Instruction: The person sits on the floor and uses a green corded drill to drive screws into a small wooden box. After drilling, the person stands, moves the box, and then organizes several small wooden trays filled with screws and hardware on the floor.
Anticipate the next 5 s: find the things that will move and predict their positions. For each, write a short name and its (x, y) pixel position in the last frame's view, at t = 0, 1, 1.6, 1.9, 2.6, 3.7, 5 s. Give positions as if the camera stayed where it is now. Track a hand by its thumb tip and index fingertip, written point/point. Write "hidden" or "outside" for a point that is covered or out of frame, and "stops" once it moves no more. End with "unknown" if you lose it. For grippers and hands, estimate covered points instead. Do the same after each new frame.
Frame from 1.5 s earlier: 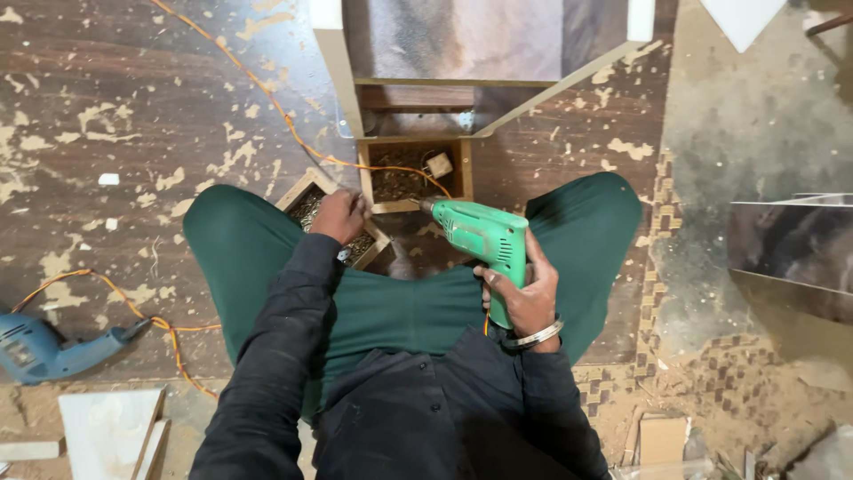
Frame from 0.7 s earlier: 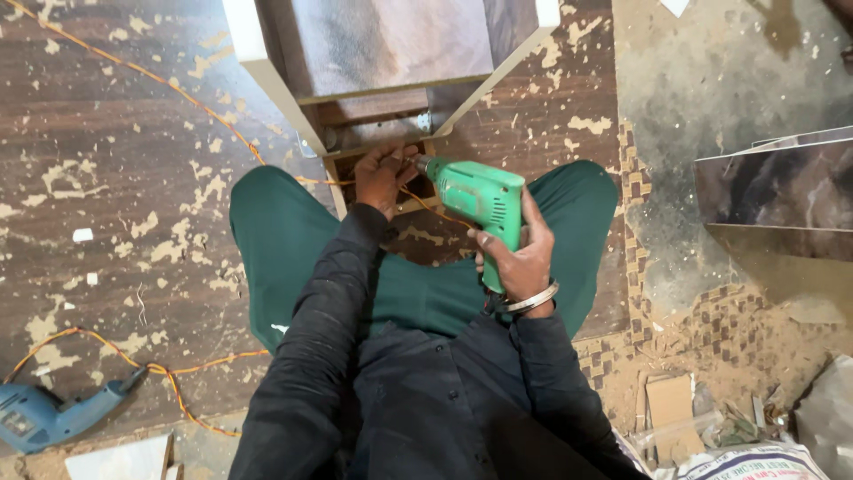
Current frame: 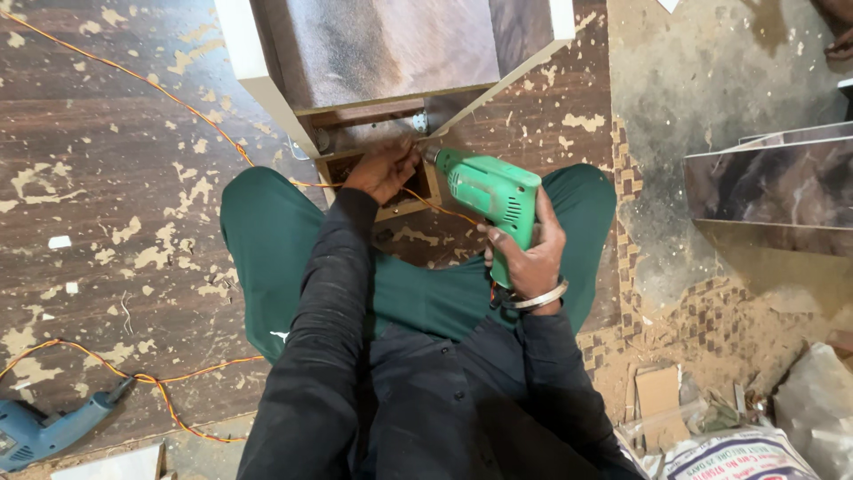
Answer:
green corded drill: (496, 195) (448, 154) (444, 136) (452, 134) hidden (455, 126) (509, 166)
marble-patterned wooden cabinet with white edges: (397, 64) (397, 64) (397, 64) (397, 64) (424, 63) (411, 19) (398, 38)
left hand: (407, 141)/(414, 141) (420, 127)/(428, 115) (381, 135)/(377, 148) (398, 142)/(384, 150) (279, 79)/(271, 86) (268, 47)/(290, 85) (374, 109)/(363, 85)
right hand: (494, 228)/(525, 174) (450, 187)/(482, 137) (454, 172)/(476, 133) (462, 165)/(484, 167) (453, 141)/(450, 112) (453, 141)/(470, 129) (508, 164)/(503, 166)

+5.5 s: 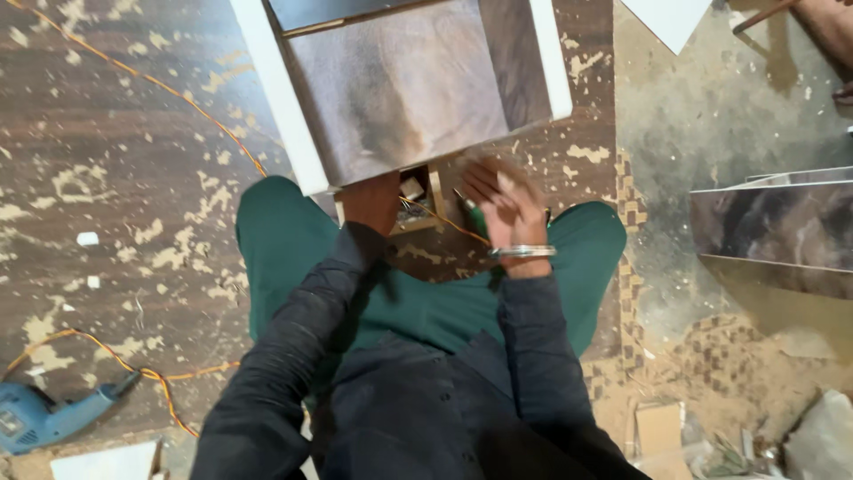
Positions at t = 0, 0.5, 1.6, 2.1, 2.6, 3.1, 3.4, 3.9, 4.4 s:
marble-patterned wooden cabinet with white edges: (400, 91) (394, 76) (368, 46) (594, 31) (674, 85) (646, 127) (624, 121) (596, 123) (687, 123)
small dark brown wooden plank: hidden hidden (420, 282) (327, 251) (401, 171) stops
left hand: (391, 186)/(391, 160) (387, 170)/(397, 144) (428, 280)/(441, 267) (317, 256)/(325, 245) (479, 136)/(452, 96) (751, 120)/(709, 139) (622, 72)/(588, 88) (538, 54)/(533, 52) (541, 95)/(532, 112)
right hand: (507, 179)/(496, 160) (456, 111)/(442, 95) (420, 73)/(407, 56) (619, 28)/(615, 20) (692, 101)/(739, 100) (609, 116)/(629, 113) (721, 237)/(692, 237) (720, 185)/(730, 183) (746, 86)/(816, 44)

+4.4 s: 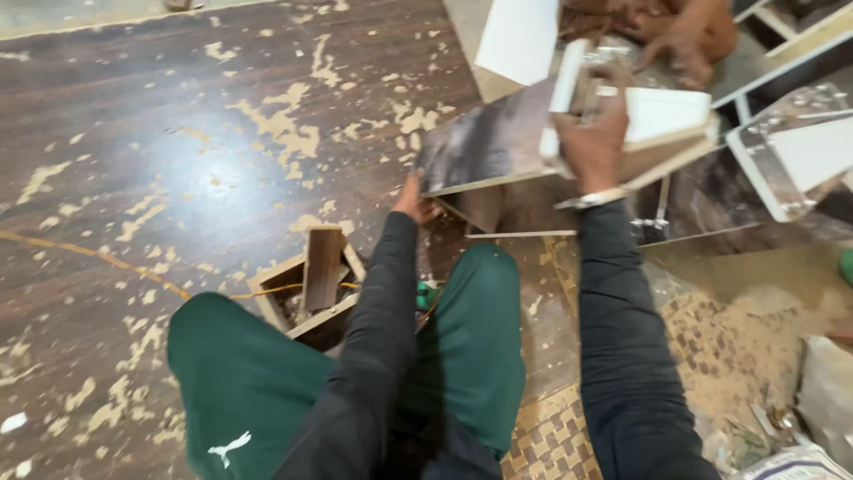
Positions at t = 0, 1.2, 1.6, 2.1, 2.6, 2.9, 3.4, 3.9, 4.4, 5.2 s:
marble-patterned wooden cabinet with white edges: (553, 149) (522, 39) (535, 9) (535, 9) hidden hidden hidden hidden hidden hidden
left hand: (423, 162)/(425, 176) (311, 166)/(322, 189) unknown
right hand: (556, 116)/(587, 74) (461, 143)/(481, 90) (550, 232)/(507, 237) outside unknown

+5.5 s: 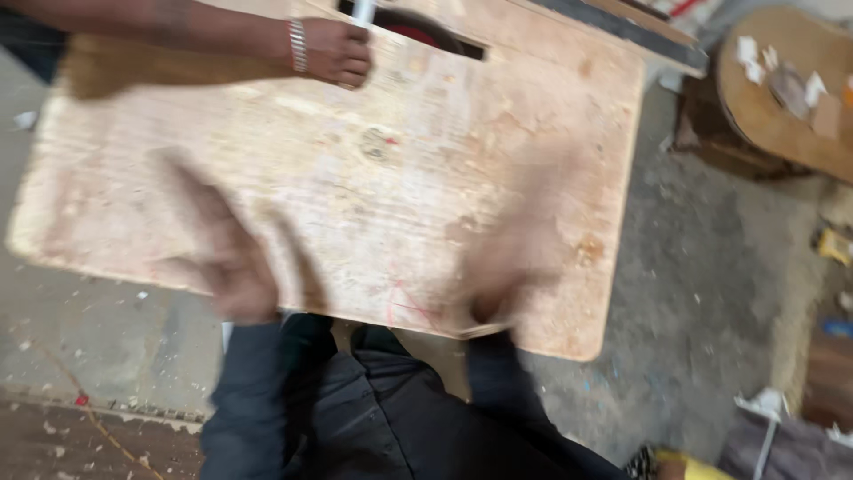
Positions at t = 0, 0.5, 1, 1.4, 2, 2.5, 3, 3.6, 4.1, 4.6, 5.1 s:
left hand: (192, 237)/(143, 184) (145, 281)/(94, 196) outside outside outside outside outside outside outside outside outside
right hand: (482, 269)/(462, 213) (234, 287)/(204, 233) outside outside outside outside outside outside outside outside outside

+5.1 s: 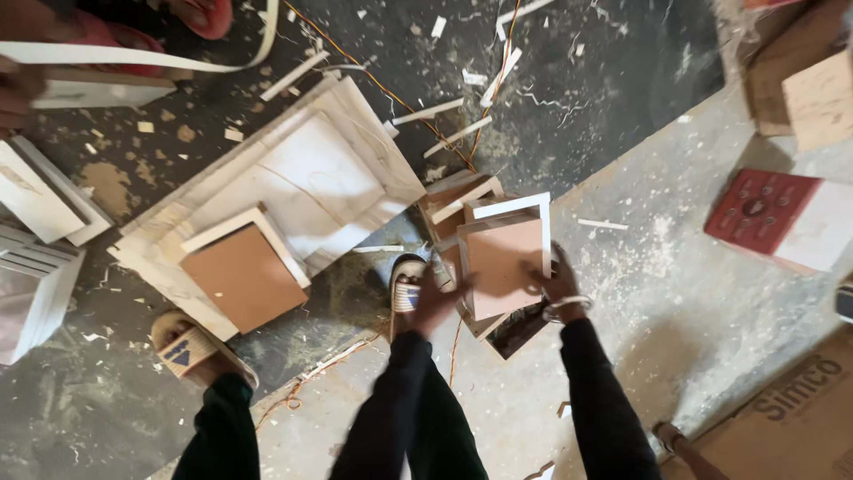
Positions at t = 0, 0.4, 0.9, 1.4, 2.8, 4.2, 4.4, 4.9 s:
bunch of brown panels with white edging: (245, 273) (245, 273) hidden hidden hidden (362, 360) (358, 346) hidden
bunch of brown panels with white edging: (507, 261) (446, 279) (243, 295) (249, 295) hidden (362, 357) (358, 345) hidden
bunch of brown panels with white edging: hidden (495, 253) (495, 253) (495, 253) (269, 296) (359, 357) (357, 348) (361, 354)
left hand: (482, 276)/(437, 246) (439, 294)/(406, 265) (246, 300)/(228, 278) (422, 278)/(373, 242) (239, 294)/(177, 238) (353, 352)/(361, 339) (353, 344)/(337, 331) (474, 289)/(431, 266)
right hand: (522, 267)/(547, 249) (459, 296)/(484, 270) (282, 298)/(298, 259) (518, 298)/(561, 265) (303, 334)/(334, 312) (374, 350)/(377, 322) (377, 367)/(383, 334) (509, 236)/(528, 200)

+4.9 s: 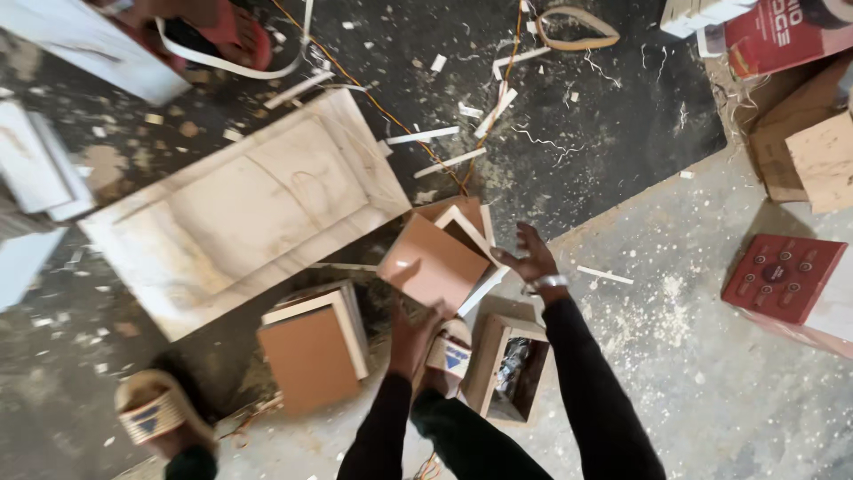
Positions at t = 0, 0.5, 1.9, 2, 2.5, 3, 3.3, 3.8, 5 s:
bunch of brown panels with white edging: (437, 263) (434, 276) (342, 367) (345, 364) (337, 304) (337, 304) hidden hidden hidden
left hand: (447, 302)/(405, 276) (432, 274)/(418, 259) (315, 415)/(298, 349) (315, 414)/(299, 359) outside unknown
right hand: (490, 253)/(513, 220) (476, 238)/(459, 235) (311, 394)/(347, 323) (322, 387)/(368, 317) outside unknown

